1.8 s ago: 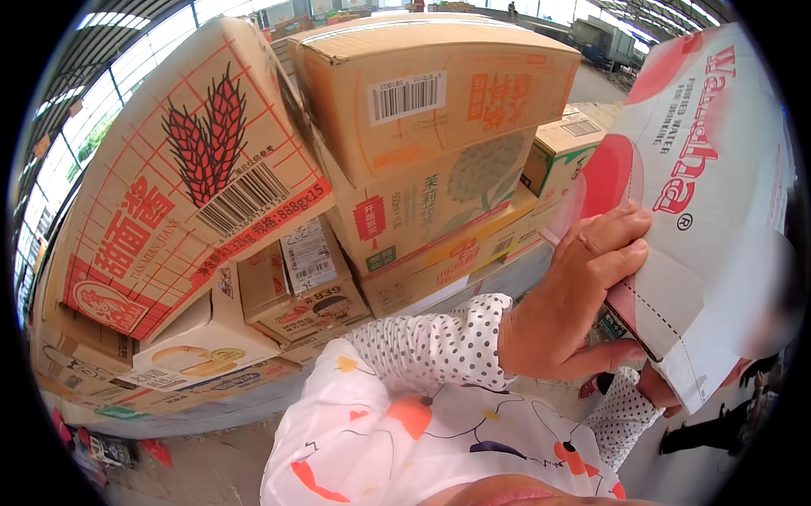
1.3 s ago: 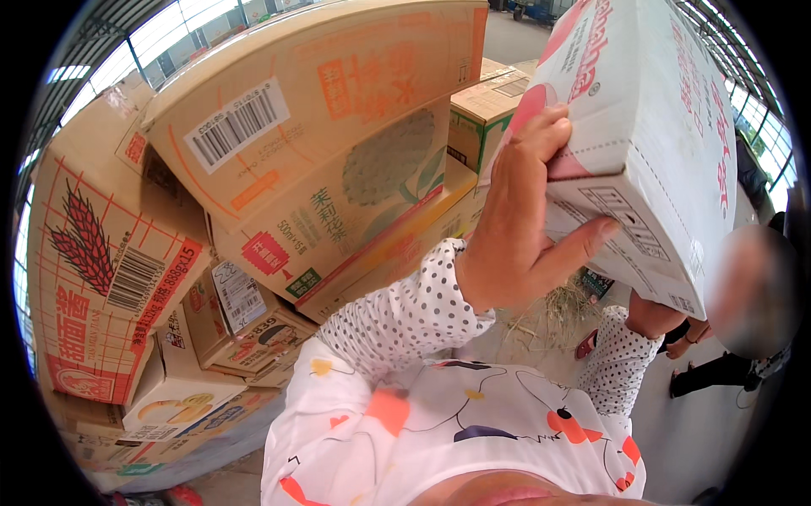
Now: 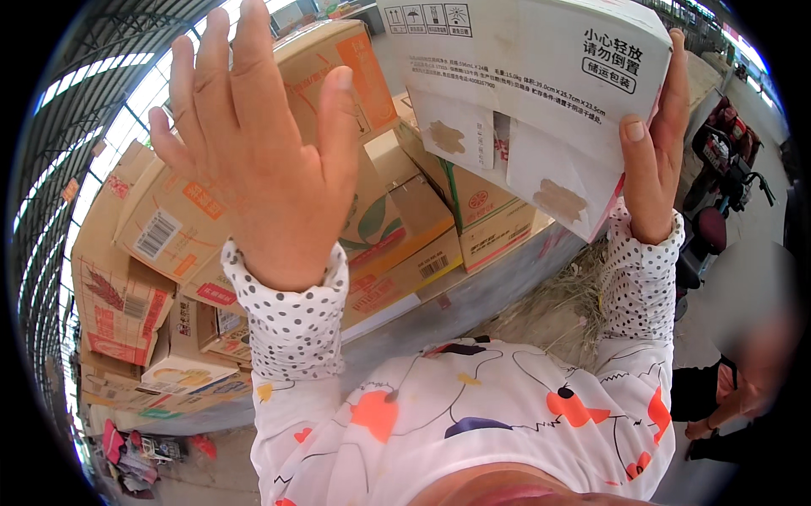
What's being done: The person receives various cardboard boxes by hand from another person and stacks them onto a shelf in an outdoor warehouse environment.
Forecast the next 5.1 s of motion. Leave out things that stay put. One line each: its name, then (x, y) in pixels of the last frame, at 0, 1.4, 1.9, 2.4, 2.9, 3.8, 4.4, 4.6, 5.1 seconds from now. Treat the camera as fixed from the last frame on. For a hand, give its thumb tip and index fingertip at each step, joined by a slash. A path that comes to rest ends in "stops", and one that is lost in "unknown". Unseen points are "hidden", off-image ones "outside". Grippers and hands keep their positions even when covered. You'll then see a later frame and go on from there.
white and pink Wahaha water box: (526, 101) (473, 81) (491, 58) (475, 82) stops
brown ice pop box with blue print: hidden hidden hidden hidden outside outside (538, 491) (478, 491) outside
left hand: (351, 71)/outside (305, 113)/(272, 62) (331, 111)/(281, 60) unknown
right hand: (628, 119)/(674, 45) (596, 40)/(585, 41) (598, 66)/(599, 55) (566, 176)/(581, 156) (519, 266)/(538, 236) unknown

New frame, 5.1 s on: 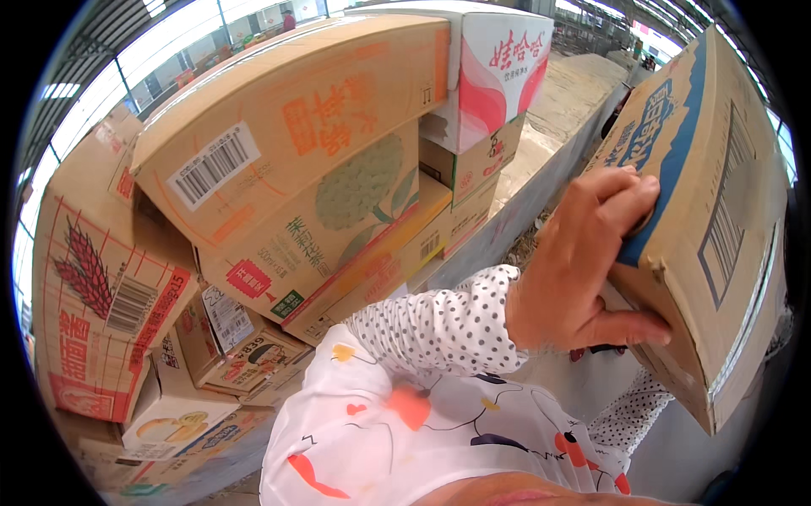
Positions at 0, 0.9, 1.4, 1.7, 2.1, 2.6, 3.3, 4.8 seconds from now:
brown ice pop box with blue print: (691, 215) (412, 4) (292, 3) (274, 4) outside outside (250, 17) outside
right hand: (730, 384)/(741, 335) (601, 45)/outside (475, 90)/outside outside outside outside outside (663, 425)/(663, 416)

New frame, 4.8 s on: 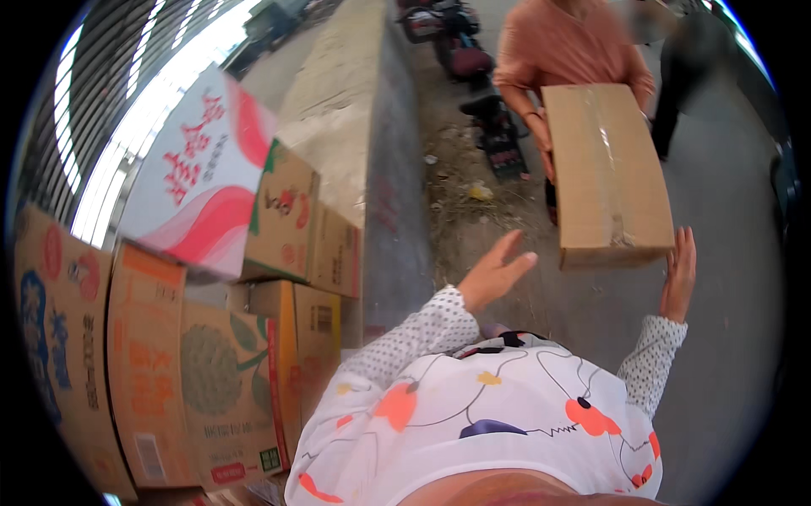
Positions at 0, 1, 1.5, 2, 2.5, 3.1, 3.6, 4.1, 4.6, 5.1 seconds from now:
plain brown hand soap box: (606, 175) (466, 110) (308, 97) (152, 120) (124, 136) (107, 145) (95, 150) stops
left hand: (531, 260)/(517, 235) (419, 282)/(329, 224) (166, 237)/(160, 185) unknown
right hand: (692, 245)/(686, 229) (546, 214)/(530, 192) (461, 133)/(432, 103) (211, 42)/(216, 30) (171, 102)/(183, 95) (175, 140)/(160, 76) (126, 193)/(96, 156) (126, 187)/(98, 160) (314, 209)/(289, 182) (457, 196)/(450, 171)

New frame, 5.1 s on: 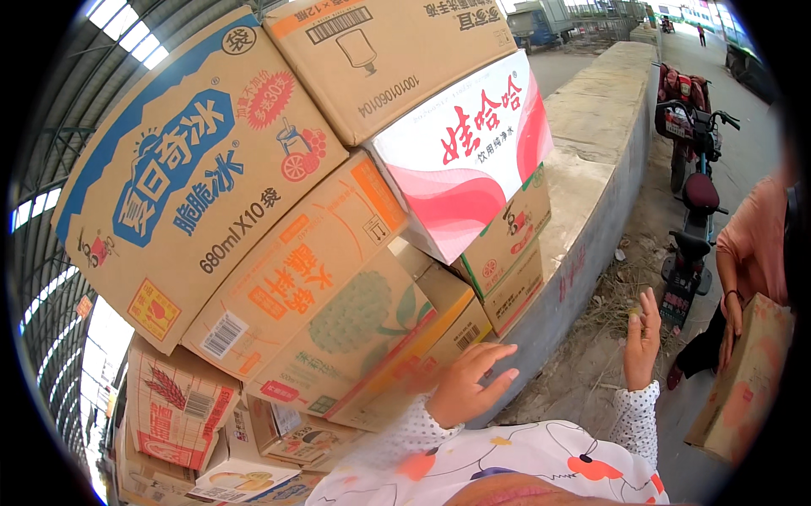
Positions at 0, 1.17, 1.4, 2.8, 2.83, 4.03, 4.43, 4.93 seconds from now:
brown tea box with orange-pink print: (748, 379) (748, 379) (748, 379) (617, 316) (614, 309) outside (71, 392) (95, 361)
left hand: (512, 375)/(513, 349) (515, 362)/(522, 342) (505, 367)/(515, 351) (607, 390)/(617, 348) (600, 396)/(610, 357) outside (123, 476)/(109, 426) (107, 381)/(125, 354)
right hand: (635, 318)/(643, 295) (721, 357)/(739, 348) (723, 383)/(743, 373) (624, 376)/(619, 364) (620, 375)/(616, 363) outside unknown

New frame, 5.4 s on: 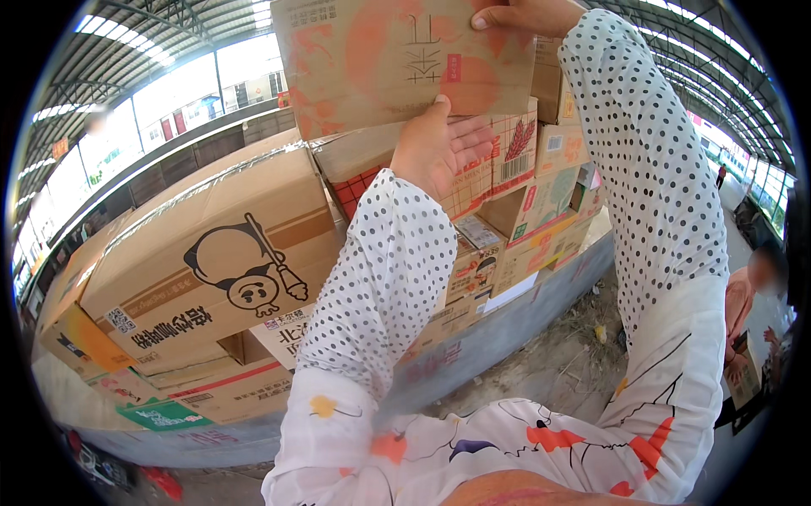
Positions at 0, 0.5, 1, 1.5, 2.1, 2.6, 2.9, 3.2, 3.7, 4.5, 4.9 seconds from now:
brown tea box with orange-pink print: (405, 57) (389, 82) (428, 74) stops
brown Oriental Leaf box with green lettering: hidden (724, 391) (724, 391) (724, 391) (676, 376) (654, 350) (662, 290) (573, 247) (110, 244) (153, 180) (173, 165)
left hand: (440, 96)/(469, 113) (430, 207)/(457, 227) (424, 293)/(437, 301) (476, 356)/(479, 360) (658, 386)/(645, 372) (622, 377)/(625, 345) (630, 379)/(646, 334) (582, 428)/(612, 417) unknown
right hand: (477, 27)/outside (458, 99)/(417, 28) (506, 189)/(491, 135) (657, 406)/(681, 412) (685, 430)/(679, 425) (641, 418)/(646, 400) (670, 363)/(674, 344) (648, 323)/(645, 286) (253, 231)/(229, 185) (201, 263)/(196, 247) (251, 288)/(250, 260)

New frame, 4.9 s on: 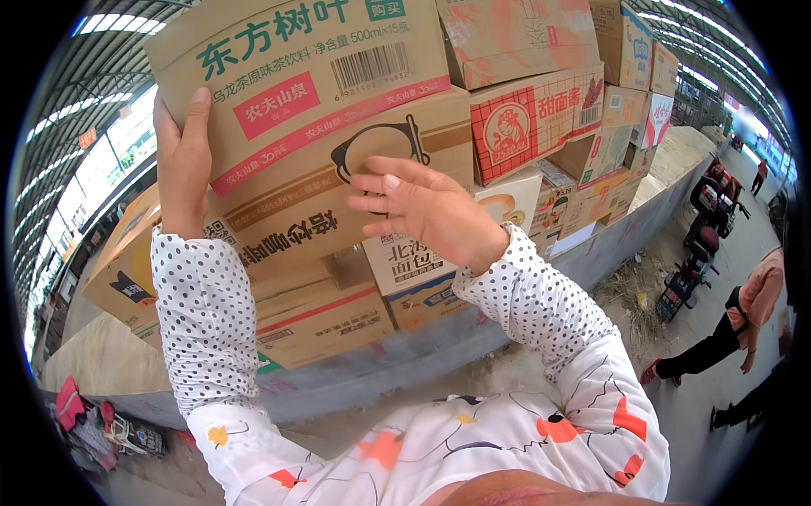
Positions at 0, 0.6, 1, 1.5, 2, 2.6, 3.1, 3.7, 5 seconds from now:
brown Oriental Leaf box with green lettering: (304, 76) (313, 57) (313, 57) (313, 57) (313, 57) (313, 57) (313, 57) (313, 57) hidden
brown toothpaste box with black lettering: hidden hidden hidden hidden hidden (740, 315) (701, 316) (480, 414) (86, 231)
left hand: (199, 88)/(180, 79) (328, 223)/(290, 178) (521, 311)/(525, 303) (590, 316)/(593, 312) (608, 328)/(606, 327) (700, 347)/(689, 335) (652, 373)/(641, 342) (506, 478)/(503, 492) (146, 396)/(85, 370)
right hand: (393, 178)/(373, 167) (551, 267)/(534, 250) (647, 346)/(640, 340) (693, 411)/(689, 409) (712, 418)/(706, 422) (726, 401)/(720, 397) (692, 398)/(683, 388) (709, 366)/(709, 329) (216, 227)/(258, 131)

